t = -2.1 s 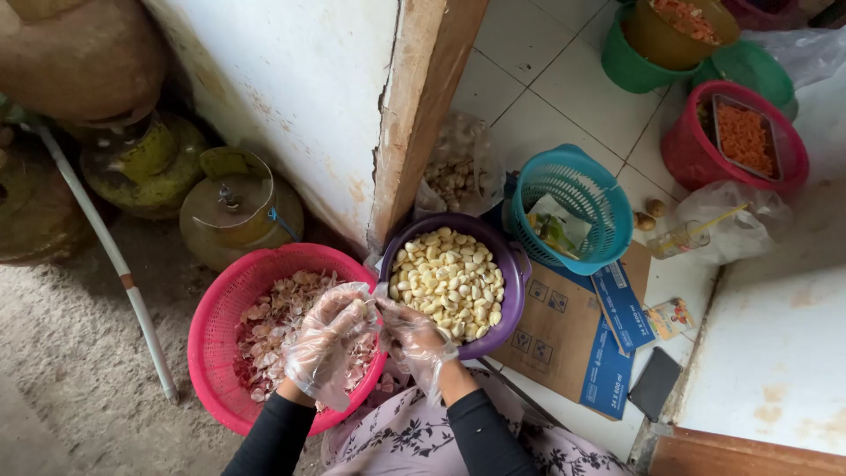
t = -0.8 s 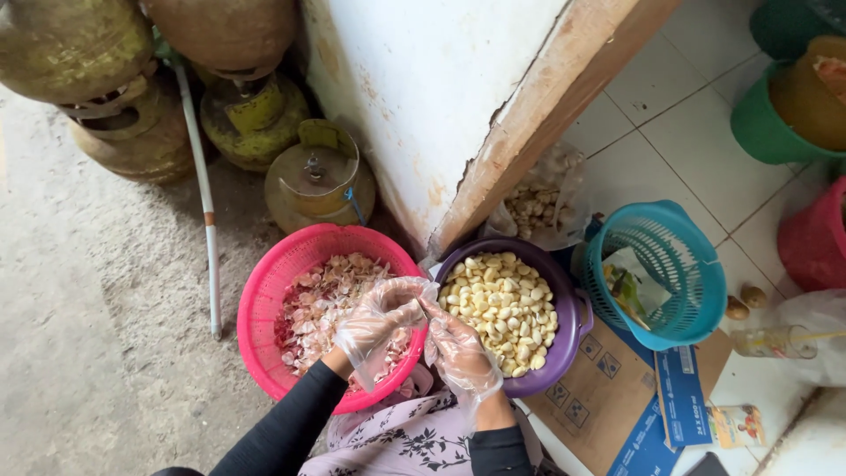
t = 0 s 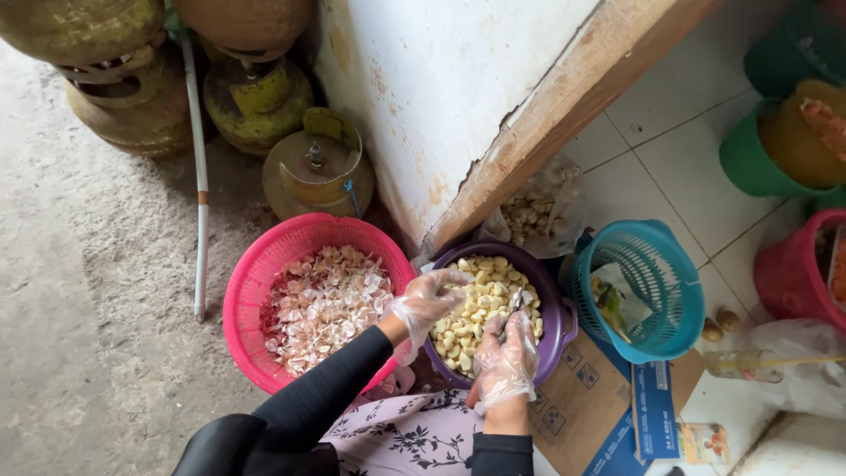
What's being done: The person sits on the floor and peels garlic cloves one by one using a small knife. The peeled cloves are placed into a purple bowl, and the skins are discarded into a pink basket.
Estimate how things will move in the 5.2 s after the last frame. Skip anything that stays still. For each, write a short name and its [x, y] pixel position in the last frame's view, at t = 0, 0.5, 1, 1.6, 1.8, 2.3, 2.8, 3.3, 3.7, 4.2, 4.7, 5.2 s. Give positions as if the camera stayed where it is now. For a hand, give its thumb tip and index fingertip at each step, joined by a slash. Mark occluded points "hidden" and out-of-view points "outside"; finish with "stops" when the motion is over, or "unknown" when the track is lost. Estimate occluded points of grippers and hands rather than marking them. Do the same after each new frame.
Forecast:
small knife: [512, 312] [410, 305] [416, 309] [422, 296] [420, 297] [443, 279] [527, 285] [619, 297] [622, 330] [637, 356] [637, 350] [645, 343]
left hand: [461, 297]/[465, 283] [375, 299]/[380, 289] [339, 318]/[346, 308] [329, 334]/[337, 323] [320, 348]/[330, 337] [308, 367]/[317, 352] [371, 341]/[375, 330] [468, 264]/[470, 260] [522, 216]/[530, 213] [530, 260]/[537, 243] [536, 265]/[561, 239] [546, 242]/[553, 219]
right hand: [496, 321]/[514, 305] [400, 317]/[404, 290] [396, 310]/[392, 315] [406, 325]/[408, 329] [407, 327]/[414, 333] [431, 316]/[438, 294] [512, 305]/[506, 306] [603, 330]/[601, 306] [608, 369]/[601, 349] [594, 344]/[582, 334] [591, 336]/[582, 327] [584, 325]/[577, 315]

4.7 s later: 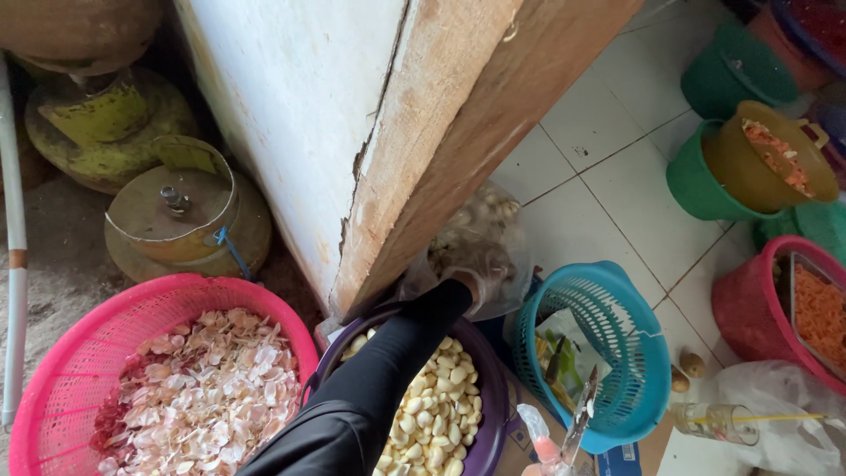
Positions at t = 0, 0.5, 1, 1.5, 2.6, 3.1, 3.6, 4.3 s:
small knife: [578, 426] [586, 422] [479, 387] [220, 437] [304, 325] [328, 318] [311, 342] [299, 348]
handful of unpeeled garlic: hidden hidden [404, 356] outside [182, 460] [179, 442] outside outside
left hand: [475, 298]/[502, 267] [479, 280]/[487, 251] [381, 329]/[416, 351] outside/[176, 470] [186, 436]/[219, 438] [141, 401]/[208, 418] [205, 454]/[256, 396] [194, 461]/[225, 435]
right hand: [525, 408]/[515, 393] [513, 400]/[508, 384] [448, 422]/[445, 396] outside/[197, 468] [289, 398]/[311, 327] [312, 351]/[308, 340] [288, 382]/[290, 367] [291, 383]/[289, 361]

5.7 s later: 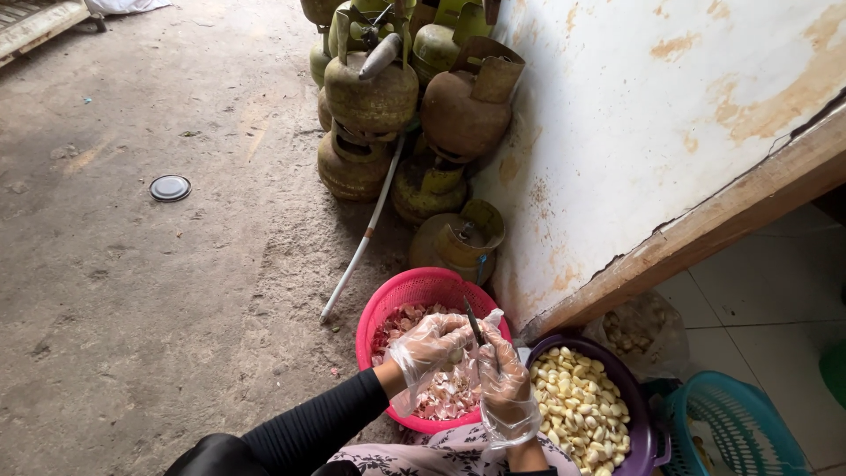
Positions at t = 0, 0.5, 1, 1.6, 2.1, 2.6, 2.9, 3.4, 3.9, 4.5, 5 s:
small knife: [476, 329] [491, 335] [480, 341] [509, 342] [497, 343] [482, 339] [483, 337] [495, 330] [510, 333] [571, 355] [620, 372]
handful of unpeeled garlic: [451, 354] [454, 360] [451, 364] [441, 368] [442, 359] [452, 356] [449, 353] [439, 350] [440, 347] [448, 357] [445, 347]
left hand: [471, 332]/[479, 338] [481, 333]/[491, 337] [476, 341]/[480, 342] [472, 347]/[484, 345] [466, 333]/[476, 326] [474, 334]/[476, 328] [474, 330]/[477, 325] [457, 320]/[467, 322] [462, 320]/[466, 317] [474, 333]/[479, 337] [449, 329]/[454, 325]
right hand: [484, 352]/[481, 327] [494, 351]/[487, 354] [487, 358]/[481, 361] [511, 357]/[506, 357] [490, 361]/[497, 332] [487, 354]/[482, 330] [487, 354]/[484, 334] [499, 351]/[499, 327] [505, 345]/[500, 327] [489, 347]/[483, 338] [600, 376]/[598, 374]

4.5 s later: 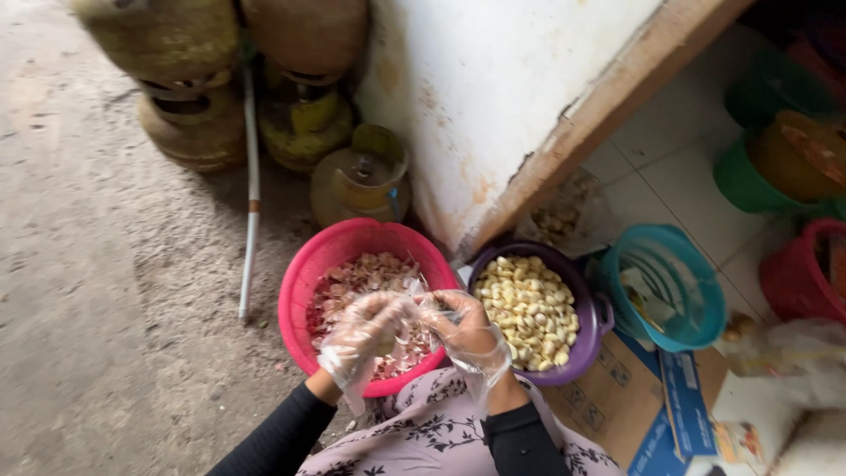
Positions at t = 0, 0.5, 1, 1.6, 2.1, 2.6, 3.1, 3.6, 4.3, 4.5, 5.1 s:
small knife: [510, 281] [560, 277] [538, 291] [496, 303] [529, 275] [451, 262] [430, 294] [406, 298] [444, 308] [437, 315] [412, 300]
handful of unpeeled garlic: [381, 341] [380, 320] [394, 325] [382, 332] [366, 328] [383, 319] [389, 308] [379, 319] [396, 339] [394, 345] hidden
garlic clove: hidden hidden hidden hidden hidden hidden hidden hidden [413, 300] [415, 301] [393, 304]
left hand: [400, 306]/[409, 304] [377, 302]/[384, 291] [389, 309]/[400, 296] [377, 317]/[386, 310] [365, 310]/[374, 304] [375, 305]/[388, 291] [381, 300]/[390, 277] [374, 294]/[390, 295] [398, 310]/[411, 303] [397, 312]/[410, 304] [388, 313]/[402, 305]
right hand: [422, 311]/[414, 302] [543, 289]/[541, 285] [521, 295]/[523, 302] [493, 317]/[505, 321] [516, 296]/[513, 296] [443, 287]/[446, 285] [411, 310]/[407, 301] [388, 328]/[407, 301] [421, 321]/[422, 300] [419, 326]/[413, 312] [427, 330]/[419, 304]

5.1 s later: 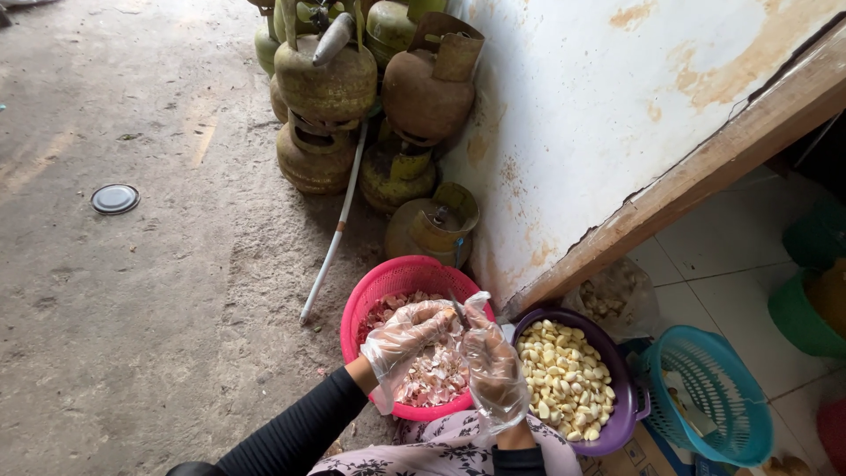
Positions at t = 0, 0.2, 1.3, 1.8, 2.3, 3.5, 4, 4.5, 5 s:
small knife: [463, 317] [453, 322] [469, 323] [467, 325] [487, 318] [455, 315] stops
handful of unpeeled garlic: hidden hidden [435, 348] [437, 352] hidden [425, 324] stops
garlic clove: [451, 312] [444, 318] [458, 322] [460, 325] [456, 331] [448, 314] stops
left hand: [445, 318]/[456, 316] [444, 322]/[451, 331] [448, 318]/[460, 318] [452, 322]/[455, 325] [454, 337]/[468, 323] [450, 325]/[449, 304] [440, 314]/[447, 298] [442, 315]/[450, 299] [448, 319]/[455, 297]
right hand: [470, 346]/[467, 322] [464, 342]/[462, 323] [476, 336]/[470, 340] [472, 336]/[465, 342] [487, 329]/[483, 332] [457, 334]/[453, 321] [461, 332]/[454, 313] stops

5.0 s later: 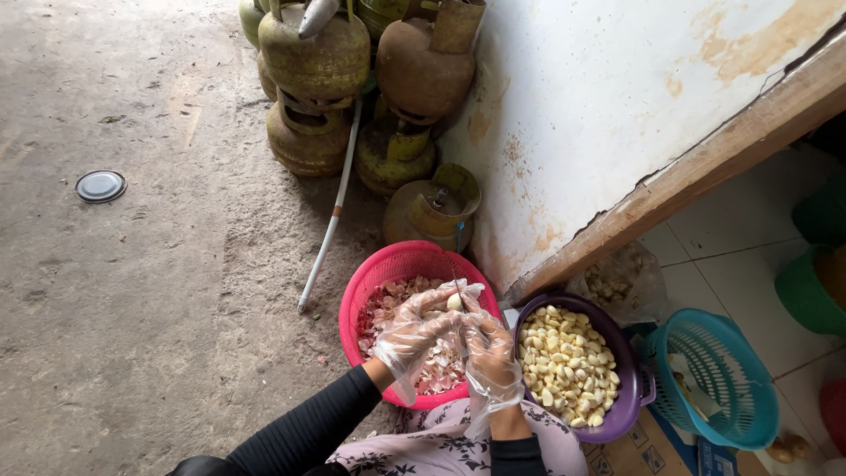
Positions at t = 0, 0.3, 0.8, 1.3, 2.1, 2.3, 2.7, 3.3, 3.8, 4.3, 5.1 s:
small knife: [463, 303] [464, 302] [466, 304] [466, 305] [461, 306] [463, 305] [484, 309] [453, 309] [453, 309] [461, 308] hidden
handful of unpeeled garlic: [431, 317] [428, 314] [430, 316] [430, 322] [422, 311] [421, 312] [416, 330] [422, 333] [425, 333] stops
garlic clove: [455, 303] [453, 297] [456, 303] [457, 303] [449, 306] [447, 302] [436, 302] [444, 304] [444, 304] [453, 306] [455, 316]
left hand: [454, 313]/[461, 288] [452, 303]/[459, 295] [452, 312]/[457, 303] [458, 314]/[461, 304] [452, 316]/[452, 297] [447, 310]/[451, 297] [435, 301]/[448, 294] [435, 304]/[444, 304] [439, 303]/[447, 308] [447, 307]/[455, 310] [444, 318]/[448, 317]
right hand: [465, 322]/[459, 303] [468, 323]/[462, 303] [471, 326]/[467, 307] [471, 329]/[467, 308] [472, 331]/[465, 314] [474, 330]/[466, 317] [486, 328]/[486, 306] [461, 335]/[459, 305] [458, 333]/[453, 306] [466, 330]/[463, 306] [456, 328]/[467, 311]

